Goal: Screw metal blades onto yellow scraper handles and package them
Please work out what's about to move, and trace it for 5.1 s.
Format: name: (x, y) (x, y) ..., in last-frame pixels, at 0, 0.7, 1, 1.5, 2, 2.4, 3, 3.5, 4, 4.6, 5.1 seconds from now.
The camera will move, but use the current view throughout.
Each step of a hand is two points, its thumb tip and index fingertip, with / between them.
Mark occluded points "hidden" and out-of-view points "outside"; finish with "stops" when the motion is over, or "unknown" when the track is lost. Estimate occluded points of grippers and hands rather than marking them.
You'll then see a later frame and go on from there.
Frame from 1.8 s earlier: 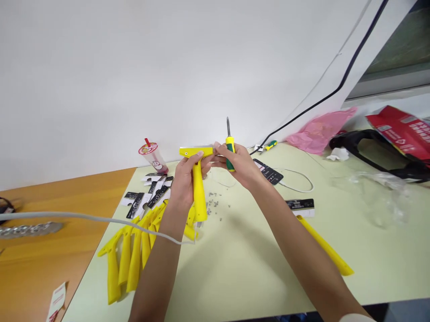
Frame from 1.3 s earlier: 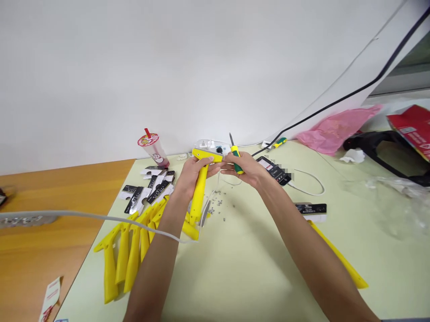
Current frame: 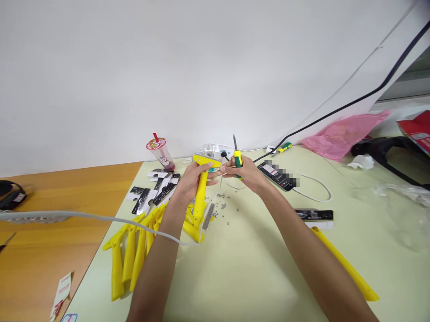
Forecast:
yellow scraper with metal blade: (202, 183) (211, 193) (220, 179) (229, 170) (207, 174) (211, 177) (222, 188) (224, 192) (207, 212) (200, 214) (202, 214)
green and yellow screwdriver: (237, 157) (240, 153) (243, 151) (249, 146) (283, 129) (287, 133) (251, 150) (255, 145) (229, 165) (220, 171) (217, 175)
left hand: (218, 162)/(214, 162) (235, 180)/(227, 174) (234, 181)/(220, 154) (224, 178)/(236, 165) (214, 157)/(205, 154) (220, 158)/(208, 154) (237, 166)/(223, 161) (243, 172)/(229, 167) (214, 195)/(209, 192) (204, 197)/(200, 195) (205, 197)/(203, 196)
right hand: (220, 170)/(234, 164) (222, 173)/(236, 162) (223, 169)/(239, 160) (229, 164)/(244, 157) (250, 138)/(260, 140) (250, 140)/(251, 142) (234, 154)/(236, 160) (231, 163)/(245, 164) (213, 180)/(236, 177) (213, 177)/(216, 165) (211, 180)/(213, 174)

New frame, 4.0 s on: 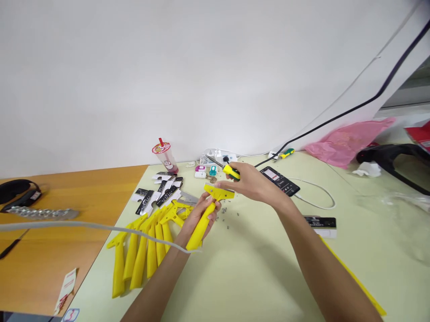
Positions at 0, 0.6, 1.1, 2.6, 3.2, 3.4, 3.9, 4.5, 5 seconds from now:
green and yellow screwdriver: (228, 169) (218, 174) (216, 177) (208, 182) stops
left hand: (214, 197)/(209, 195) (204, 200)/(200, 198) (206, 200)/(204, 199) (207, 201)/(203, 200) (205, 200)/(202, 199) (205, 200)/(202, 199) (205, 200)/(201, 198) stops
right hand: (212, 182)/(235, 180) (212, 179)/(215, 168) (210, 183)/(212, 177) (204, 186)/(195, 178) (205, 185)/(201, 177) stops

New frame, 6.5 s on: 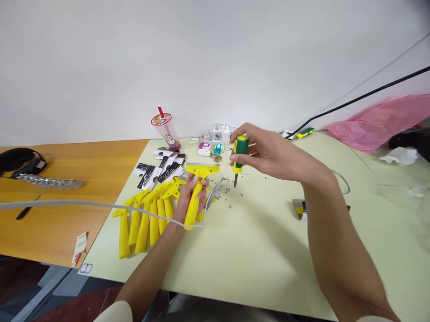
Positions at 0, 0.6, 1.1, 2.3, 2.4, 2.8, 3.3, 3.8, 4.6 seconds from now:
green and yellow screwdriver: (239, 157) (226, 181) (227, 179) (236, 148) (236, 147) (236, 147) (233, 149) (232, 148) (224, 151)
left hand: (199, 178)/(192, 175) (195, 174)/(189, 173) (193, 174)/(188, 171) (208, 179)/(202, 176) (208, 179)/(201, 175) (208, 178)/(202, 175) (207, 178)/(202, 174) (204, 177)/(200, 174) (208, 177)/(202, 176)
right hand: (229, 158)/(232, 147) (223, 185)/(221, 178) (223, 182)/(220, 176) (225, 152)/(235, 141) (225, 152)/(235, 142) (226, 152)/(234, 142) (223, 153)/(230, 145) (221, 155)/(229, 143) (213, 161)/(214, 149)

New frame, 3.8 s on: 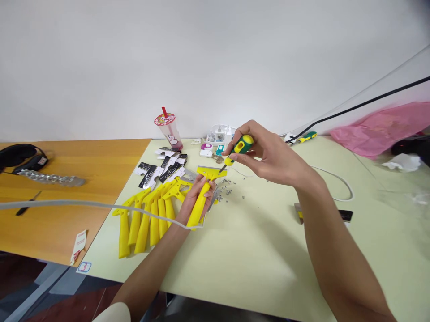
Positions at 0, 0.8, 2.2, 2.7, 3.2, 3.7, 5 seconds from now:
green and yellow screwdriver: (237, 150) (229, 153) (225, 155) (226, 157) (220, 160) (221, 155) (216, 158)
left hand: (206, 178)/(202, 175) (211, 179)/(204, 177) (206, 177)/(201, 174) (205, 178)/(201, 175) (199, 176)/(195, 173) (200, 174)/(193, 173) (202, 181)/(196, 178)
right hand: (227, 157)/(234, 145) (218, 163)/(218, 151) (222, 163)/(213, 157) (225, 163)/(211, 152) (215, 164)/(217, 157) (215, 161)/(215, 153) (209, 166)/(205, 154)

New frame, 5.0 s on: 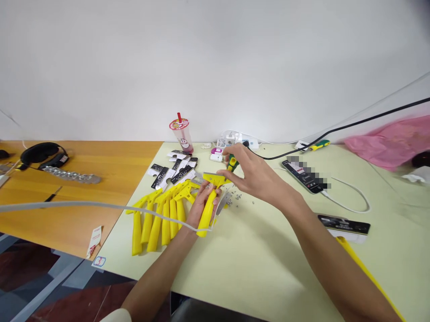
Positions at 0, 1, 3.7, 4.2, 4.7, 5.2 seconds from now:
yellow scraper with metal blade: (210, 202) (209, 200) (202, 193) (192, 191) (192, 193) (114, 221)
green and yellow screwdriver: (231, 164) (236, 167) hidden hidden (344, 222) (205, 161)
left hand: (214, 184)/(208, 181) (213, 185)/(207, 182) (204, 179)/(199, 178) (191, 176)/(185, 175) (190, 207)/(183, 200) (100, 204)/(106, 201)
right hand: (224, 171)/(221, 159) (232, 172)/(226, 168) unknown

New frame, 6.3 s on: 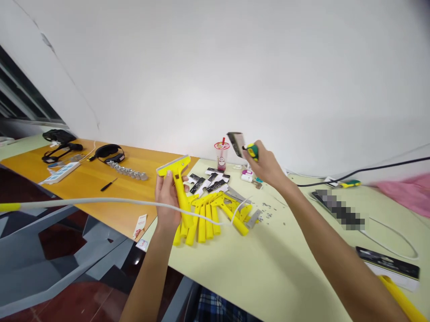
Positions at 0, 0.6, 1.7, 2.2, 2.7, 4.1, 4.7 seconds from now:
yellow scraper with metal blade: (180, 188) (255, 145) (240, 144) (237, 144) (239, 141) (278, 155) (284, 141)
green and yellow screwdriver: (252, 151) (317, 168) (250, 190) (261, 179) (271, 181) (302, 167) (288, 165)
black and white cardboard sleeve: (236, 144) (292, 164) (242, 198) (249, 183) (259, 172) (286, 151) (285, 150)
left hand: (176, 169)/(174, 168) (246, 128)/(245, 128) (230, 121)/(237, 131) (226, 122)/(234, 133) (230, 121)/(235, 132) (287, 147)/(278, 146) (292, 138)/(280, 138)
right hand: (243, 152)/(247, 153) (308, 153)/(302, 162) (251, 206)/(245, 191) (260, 187)/(256, 175) (288, 181)/(270, 178) (299, 167)/(288, 160) (269, 166)/(270, 164)

